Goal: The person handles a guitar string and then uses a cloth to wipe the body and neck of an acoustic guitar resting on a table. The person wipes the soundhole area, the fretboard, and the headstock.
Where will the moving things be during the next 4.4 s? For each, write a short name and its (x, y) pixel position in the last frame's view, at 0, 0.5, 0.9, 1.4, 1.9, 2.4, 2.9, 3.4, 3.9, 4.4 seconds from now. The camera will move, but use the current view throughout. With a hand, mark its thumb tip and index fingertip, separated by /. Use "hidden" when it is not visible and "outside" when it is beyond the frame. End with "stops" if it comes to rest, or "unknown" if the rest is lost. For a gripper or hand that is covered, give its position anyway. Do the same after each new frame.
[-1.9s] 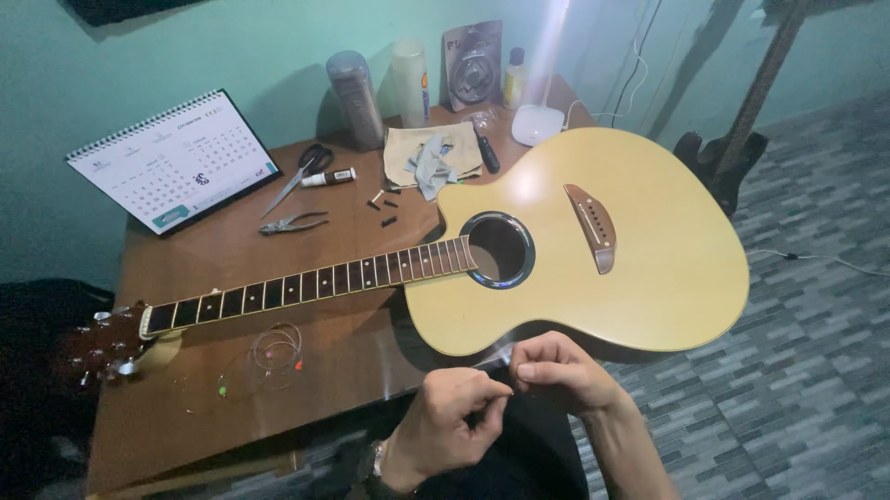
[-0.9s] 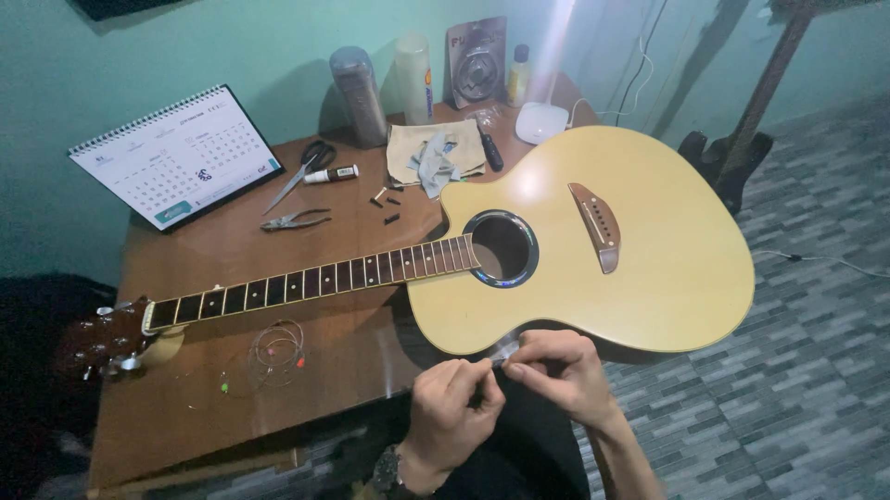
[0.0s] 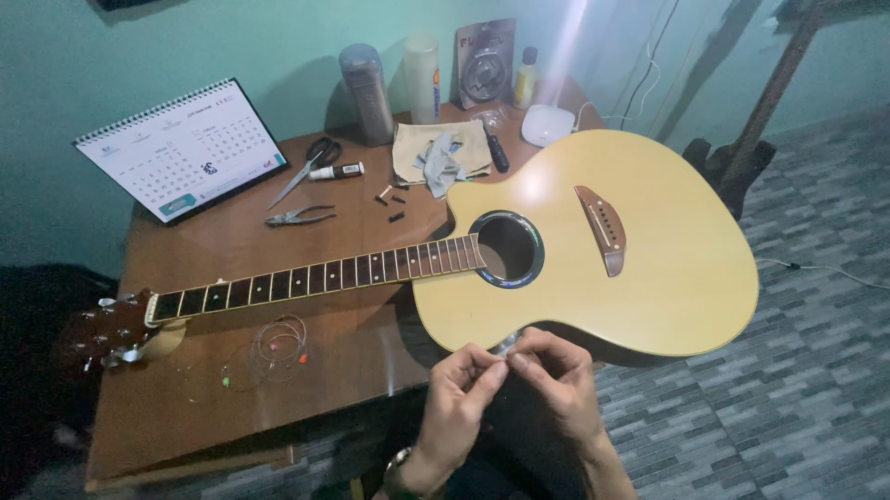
guitar string with bright orange tag: (505, 360) (504, 360) (510, 369) (514, 376) (514, 385) (515, 389) (513, 394) (523, 405) stops
left hand: (504, 364)/(504, 378) (509, 361)/(508, 369) (509, 370)/(506, 381) (511, 379)/(508, 388) (508, 384)/(510, 390) (511, 396)/(507, 403) (511, 393)/(504, 404) (518, 414)/(520, 416) (513, 411)/(511, 421) (515, 408)/(512, 415)
right hand: (512, 358)/(509, 358) (511, 358)/(507, 356) (514, 372)/(513, 349) (521, 374)/(518, 378) (522, 375)/(516, 381) (523, 382)/(520, 382) (515, 394)/(516, 391) (529, 401)/(529, 399) (529, 403)/(530, 404) (520, 402)/(536, 406)

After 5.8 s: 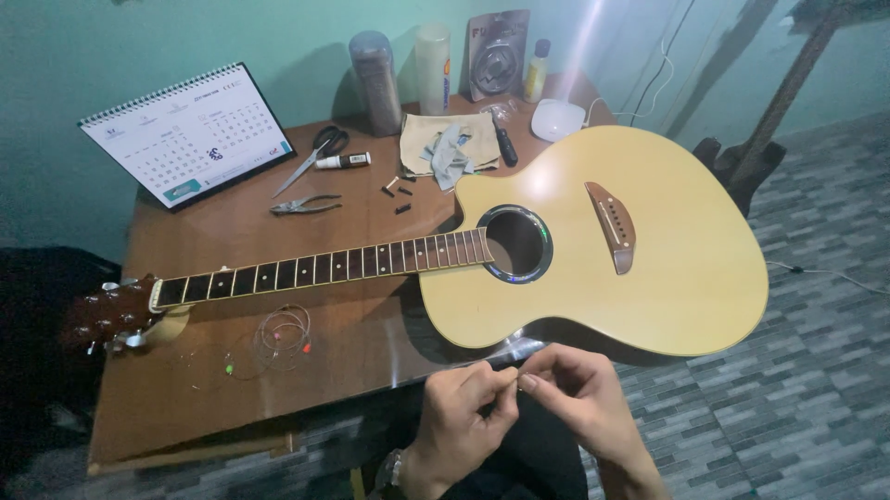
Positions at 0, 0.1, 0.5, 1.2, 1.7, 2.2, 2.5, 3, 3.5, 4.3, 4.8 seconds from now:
guitar string with bright orange tag: (519, 381) (517, 380) (527, 388) (475, 364) (479, 386) (496, 378) (490, 378) (530, 401) (528, 385) (508, 366) (498, 404)
left hand: (517, 382)/(513, 381) (514, 382)/(511, 389) (516, 390)/(499, 408) (446, 327)/(456, 333) (422, 323)/(433, 325) (477, 373)/(487, 376) (460, 356)/(472, 360) (508, 386)/(514, 393) (447, 368)/(522, 383) (416, 345)/(420, 378) (471, 375)/(501, 386)
right hand: (519, 378)/(520, 385) (518, 379)/(521, 385) (523, 397)/(529, 389) (503, 396)/(480, 359) (538, 399)/(535, 412) (524, 341)/(504, 339) (510, 359)/(501, 358) (554, 388)/(540, 389) (562, 364)/(550, 358) (559, 390)/(554, 384) (508, 431)/(500, 412)

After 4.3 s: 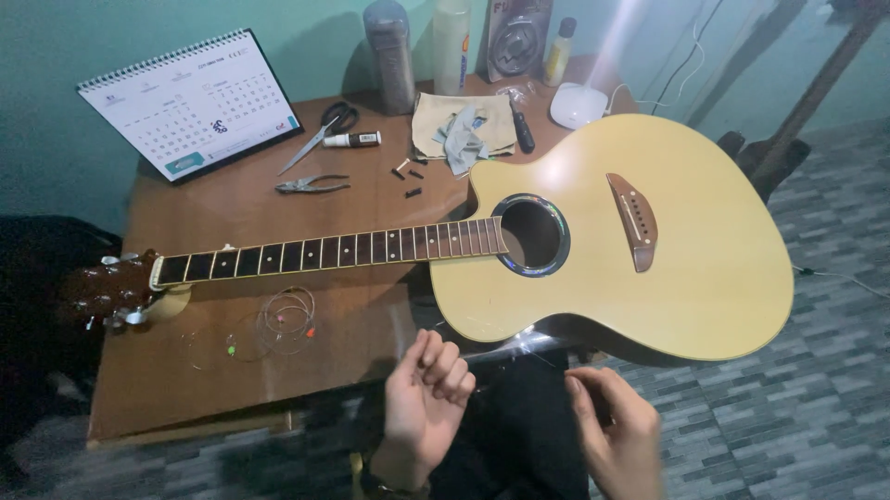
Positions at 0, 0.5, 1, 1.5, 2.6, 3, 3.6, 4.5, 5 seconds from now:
guitar string with bright orange tag: (517, 361) (507, 400) (516, 402) (515, 393) (499, 413) (500, 412) (502, 401) (501, 405) (499, 394)
left hand: (423, 334)/(426, 370) (483, 372)/(513, 383) (484, 357)/(476, 392) (477, 363)/(470, 390) (490, 392)/(483, 424) (492, 383)/(488, 419) (487, 370)/(494, 398) (489, 375)/(493, 406) (478, 364)/(486, 393)
right hand: (570, 388)/(564, 381) (515, 426)/(507, 408) (529, 385)/(513, 335) (548, 369)/(525, 350) (516, 404)/(501, 401) (510, 403)/(502, 395) (525, 405)/(536, 367) (526, 401)/(509, 400) (537, 406)/(532, 385)

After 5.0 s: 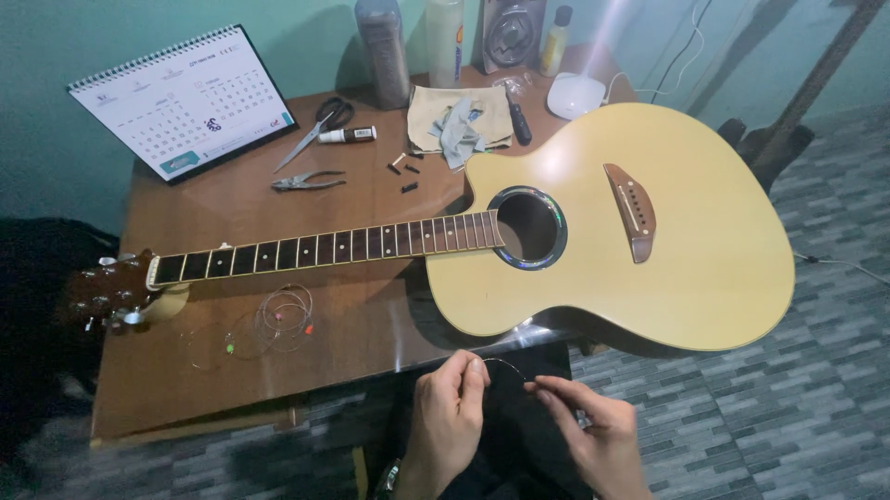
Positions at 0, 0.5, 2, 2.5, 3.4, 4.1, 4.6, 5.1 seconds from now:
guitar string with bright orange tag: (501, 389) (507, 410) (498, 399) (504, 402) (501, 396) (501, 387) (494, 397) (501, 391)
left hand: (479, 359)/(488, 388) (492, 373)/(492, 400) (484, 366)/(495, 395) (483, 367)/(493, 397) (475, 364)/(487, 391) (462, 357)/(474, 380) (456, 357)/(468, 378) (464, 359)/(476, 380)
right hand: (539, 401)/(534, 380) (544, 386)/(535, 370) (525, 418)/(517, 426) (549, 391)/(517, 397) (537, 442)/(554, 438) (544, 397)/(578, 388) (533, 418)/(519, 420) (554, 392)/(532, 374)

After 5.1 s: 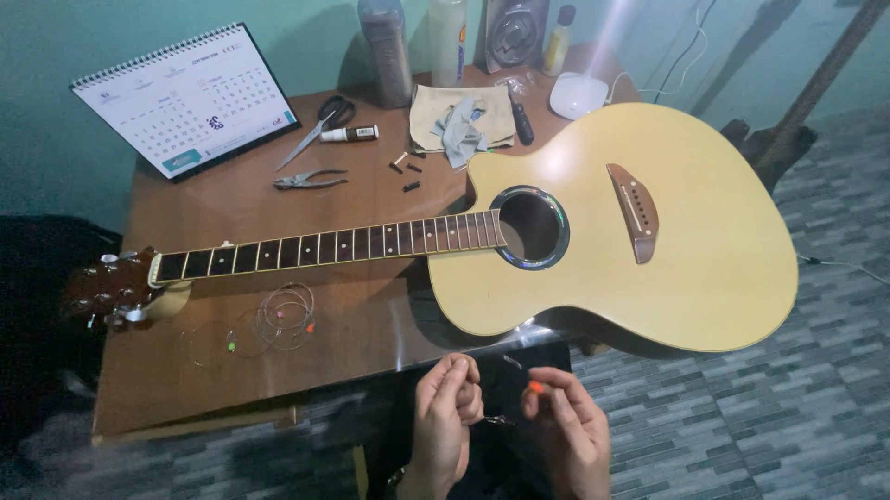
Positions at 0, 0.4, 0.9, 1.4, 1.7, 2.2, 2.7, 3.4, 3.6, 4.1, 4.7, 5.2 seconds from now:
guitar string with bright orange tag: (501, 392) (502, 391) (414, 418) (256, 332) (225, 328) (225, 328) (225, 328) (225, 328) (225, 328) (229, 320) (225, 341) (278, 344)
coiled guitar string with green tag: (222, 335) (222, 335) (222, 335) (222, 335) (222, 335) (222, 335) (222, 335) (188, 338) (185, 329) (208, 377) (200, 349) (254, 331)
left hand: (463, 360)/(475, 381) (468, 363)/(480, 383) (378, 383)/(391, 398) (265, 423)/(271, 412) (286, 407)/(292, 403) (433, 310)/(439, 307) (263, 393)/(266, 385) (158, 341)/(155, 344) (174, 343)/(163, 343) (170, 380)/(172, 380) (163, 365)/(160, 353) (196, 345)/(208, 333)
right hand: (553, 393)/(531, 375) (517, 390)/(534, 359) (417, 410)/(431, 432) (243, 325)/(258, 343) (243, 330)/(271, 350) (376, 414)/(383, 405) (368, 430)/(366, 412) (396, 402)/(395, 401) (380, 393)/(386, 405) (219, 316)/(211, 303) (196, 351)/(187, 348) (241, 372)/(233, 369)

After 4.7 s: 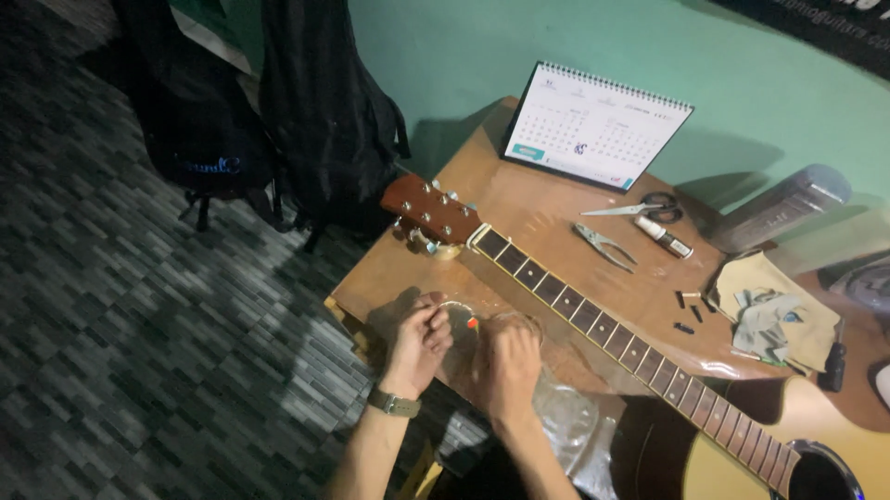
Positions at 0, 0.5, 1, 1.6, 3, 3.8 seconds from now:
guitar string with bright orange tag: (477, 326) (500, 359) (517, 347) (549, 389) (539, 346) (529, 334)
coiled guitar string with green tag: (458, 315) (513, 343) (535, 340) (581, 381) (556, 344) (538, 334)
left hand: (436, 310)/(444, 301) (481, 326)/(491, 322) (454, 318)/(453, 321) (494, 359)/(491, 358) (471, 321)/(472, 317) (536, 364)/(519, 295)
right hand: (487, 337)/(485, 329) (492, 377)/(488, 368) (517, 359)/(521, 354) (546, 398)/(543, 389) (515, 372)/(556, 335) (566, 337)/(559, 358)

